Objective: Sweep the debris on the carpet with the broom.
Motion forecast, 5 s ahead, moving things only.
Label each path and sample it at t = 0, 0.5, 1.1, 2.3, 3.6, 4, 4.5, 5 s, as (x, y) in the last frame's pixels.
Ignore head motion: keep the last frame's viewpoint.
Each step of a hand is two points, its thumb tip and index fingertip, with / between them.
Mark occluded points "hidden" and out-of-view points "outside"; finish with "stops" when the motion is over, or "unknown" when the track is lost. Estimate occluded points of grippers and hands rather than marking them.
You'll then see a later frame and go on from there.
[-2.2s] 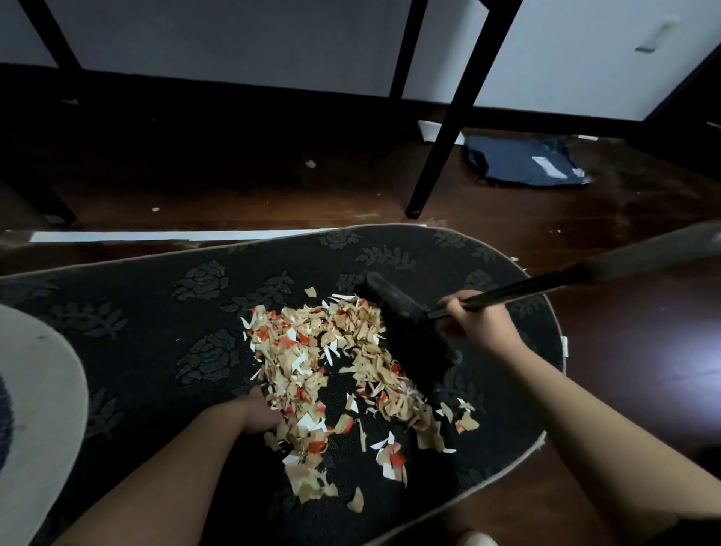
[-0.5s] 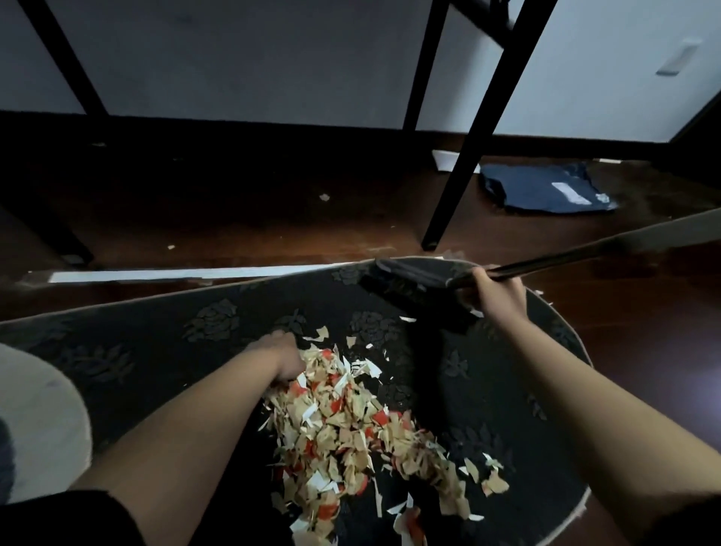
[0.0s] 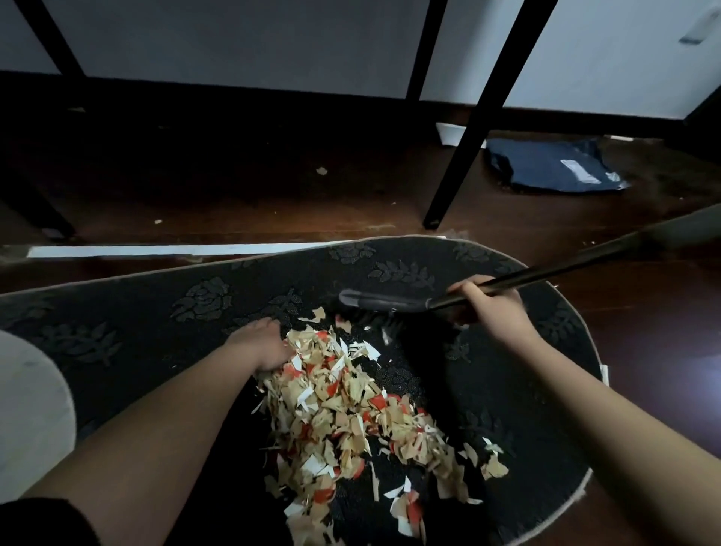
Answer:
black long-handled broom: (513, 280) (488, 295) (449, 268) (455, 331) (312, 285) (375, 319) (338, 263) (376, 312)
pile of paper scraps: (344, 414) (340, 416) (335, 413) (327, 438) (300, 450) (302, 468) (301, 454) (312, 454)
left hand: (296, 342)/(276, 311) (280, 349)/(262, 320) (265, 346)/(245, 316) (233, 382)/(215, 351) (177, 437)/(158, 406) (175, 450)/(156, 421) stops
right hand: (463, 290)/(449, 294) (419, 294)/(409, 301) (381, 275)/(370, 278) (406, 336)/(388, 341) (248, 321)/(232, 329) (325, 343)/(295, 359) (291, 289)/(273, 297) (318, 336)/(301, 345)

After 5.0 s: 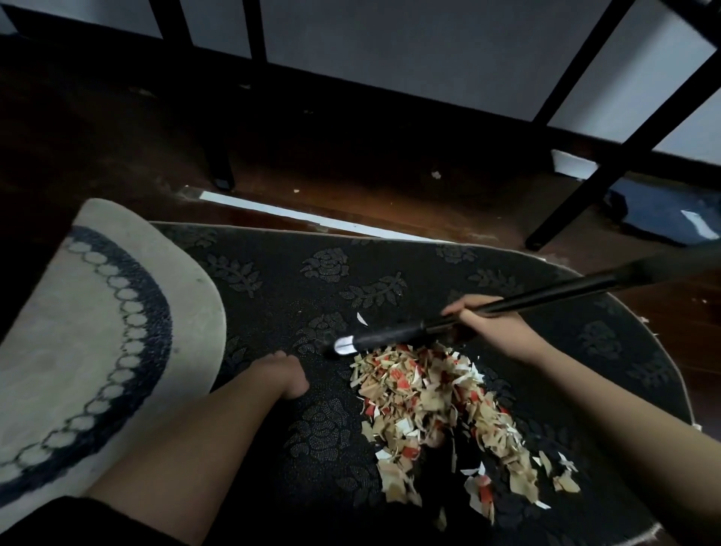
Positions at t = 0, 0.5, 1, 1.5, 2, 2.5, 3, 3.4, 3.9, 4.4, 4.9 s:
black long-handled broom: (516, 303) (545, 281) (498, 294) (543, 298) (505, 296) (527, 290) (531, 313) (518, 305) (542, 292) (531, 308) (515, 300)
left hand: (304, 377)/(286, 352) (309, 377)/(295, 351) (306, 379)/(290, 355) (307, 378)/(292, 354) (304, 381)/(289, 356) (304, 380)/(291, 357) (308, 385)/(295, 359) (316, 388)/(302, 360) stops
right hand: (454, 311)/(439, 315) (494, 285)/(476, 289) (438, 299)/(423, 303) (491, 303)/(471, 306) (446, 304)/(430, 306) (474, 293)/(455, 296) (479, 319)/(464, 323) (463, 305)/(447, 306) (491, 295)/(471, 296) (478, 316)/(463, 320) (456, 306)/(442, 309)

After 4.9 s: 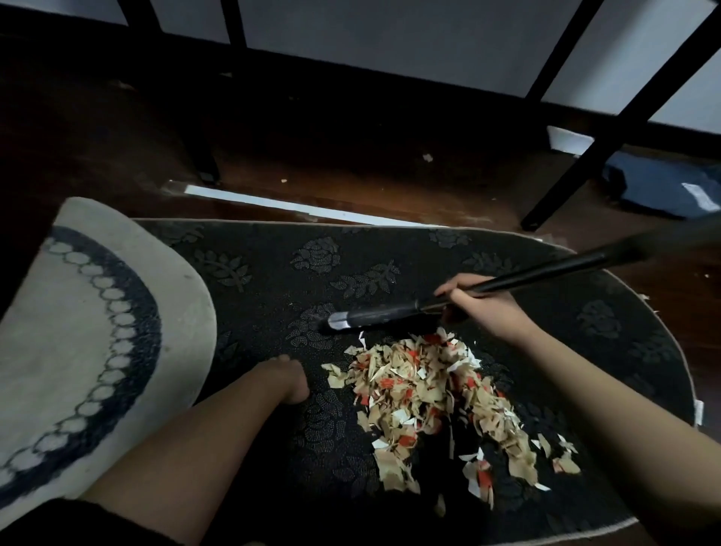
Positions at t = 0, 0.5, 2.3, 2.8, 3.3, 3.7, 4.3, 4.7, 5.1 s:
black long-handled broom: (507, 283) (523, 266) (554, 414) outside outside outside outside (675, 487) outside
pile of paper scraps: (426, 394) (424, 393) (447, 366) (430, 390) stops
left hand: (305, 383)/(289, 355) (302, 383)/(290, 357) (244, 390)/(245, 380) unknown
right hand: (446, 292)/(432, 295) (469, 272)/(451, 276) (458, 398)/(425, 431) (610, 411)/(565, 412) outside outside/(698, 514) (680, 471)/(648, 476) (629, 472)/(607, 484) (712, 494)/(691, 496)

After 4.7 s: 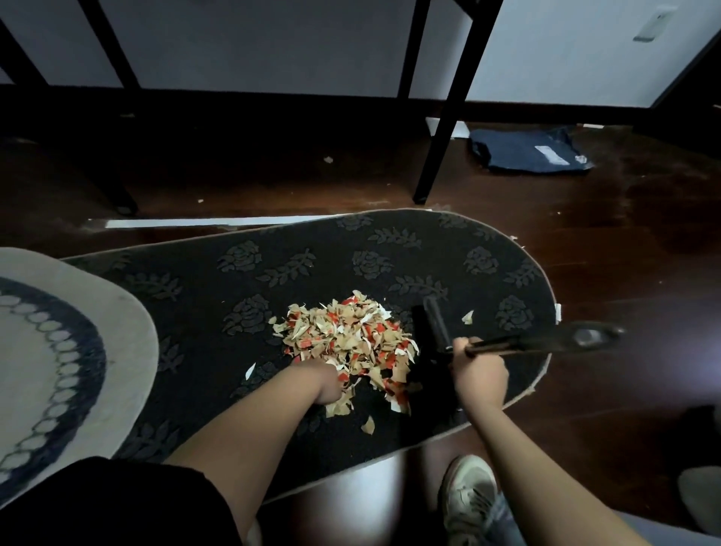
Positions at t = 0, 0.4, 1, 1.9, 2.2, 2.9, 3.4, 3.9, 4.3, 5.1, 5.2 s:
black long-handled broom: (496, 346) (553, 342) (538, 347) (575, 341) (504, 353) (514, 323) (525, 334) (473, 352) (519, 332) (514, 335) (500, 336)
left hand: (333, 386)/(325, 373) (334, 387)/(328, 373) (334, 391)/(328, 375) (337, 393)/(332, 373) (332, 396)/(325, 378) (335, 396)/(326, 375) (330, 399)/(322, 377) (323, 397)/(311, 382) (319, 400)/(310, 381) (302, 423)/(290, 410) (301, 426)/(291, 412)
right hand: (468, 345)/(462, 360) (513, 342)/(507, 349) (493, 339)/(484, 348) (523, 332)/(509, 347) (469, 348)/(462, 357) (480, 317)/(474, 339) (477, 326)/(469, 332) (430, 343)/(423, 349) (450, 328)/(442, 330) (461, 369)/(453, 382) (448, 361)/(437, 372)

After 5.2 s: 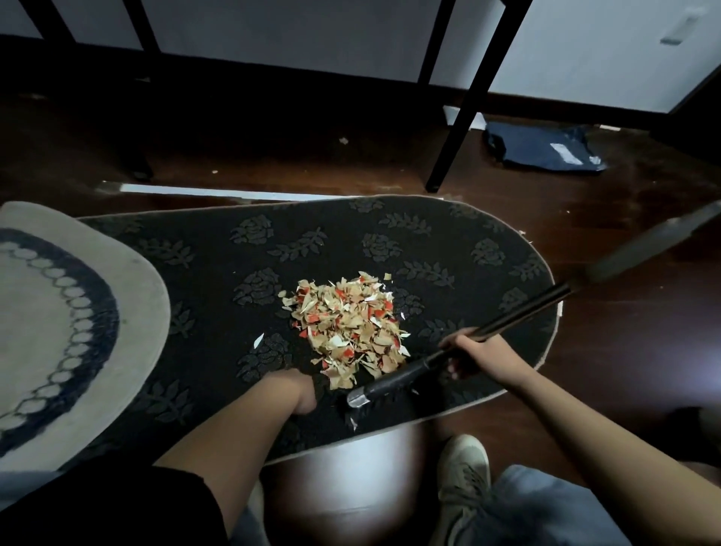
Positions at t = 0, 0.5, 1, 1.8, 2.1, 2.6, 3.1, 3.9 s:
black long-handled broom: (507, 321) (518, 302) (497, 313) (493, 331) (514, 333) (500, 339) (492, 324) (522, 292)
left hand: (307, 394)/(298, 382) (304, 394)/(294, 381) (300, 395)/(291, 383) (290, 401)/(279, 389) (290, 399)/(280, 386) (287, 400)/(277, 390) (290, 400)/(281, 389) (279, 405)/(265, 396)
right hand: (454, 342)/(443, 351) (467, 315)/(453, 326) (445, 331)/(433, 340) (441, 343)/(429, 352) (459, 364)/(451, 376) (445, 354)/(432, 364) (438, 347)/(428, 357) (469, 312)/(456, 323)

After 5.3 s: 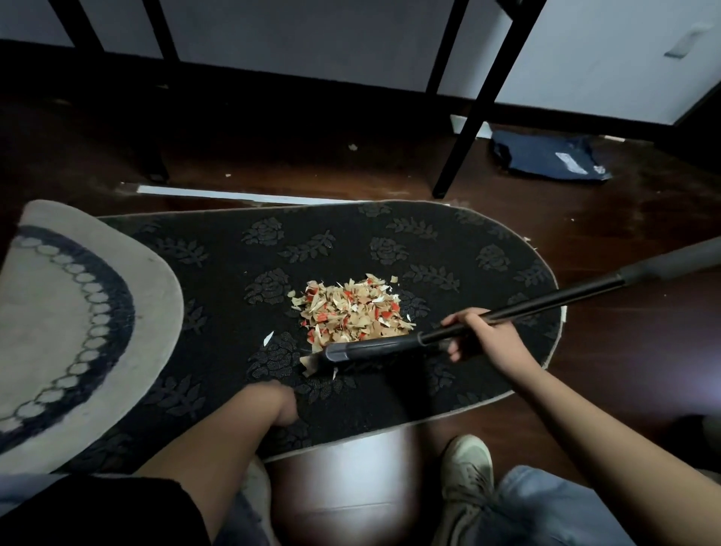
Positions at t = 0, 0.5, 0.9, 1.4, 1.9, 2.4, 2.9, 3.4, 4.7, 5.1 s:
black long-handled broom: (513, 312) (459, 318) (426, 321) (368, 318) (392, 314) (402, 304) (383, 306) (453, 258) (431, 296) (437, 294)
pile of paper scraps: (353, 314) (339, 316) (333, 308) (339, 309) (330, 306) (337, 304) (331, 306) (367, 341) (342, 312) (339, 317)
left hand: (288, 408)/(278, 397) (264, 415)/(253, 409) (232, 429)/(224, 424) (233, 406)/(222, 383) (225, 413)/(216, 393) (225, 414)/(215, 396) (226, 412)/(217, 392) (241, 382)/(232, 366) (256, 381)/(248, 358) (254, 382)/(247, 357)
right hand: (462, 314)/(444, 326) (396, 329)/(385, 345) (378, 326)/(363, 343) (316, 321)/(295, 342) (350, 303)/(328, 327) (357, 294)/(335, 325) (336, 303)/(318, 332) (395, 252)/(375, 283) (383, 314)/(369, 330) (379, 319)/(365, 336)

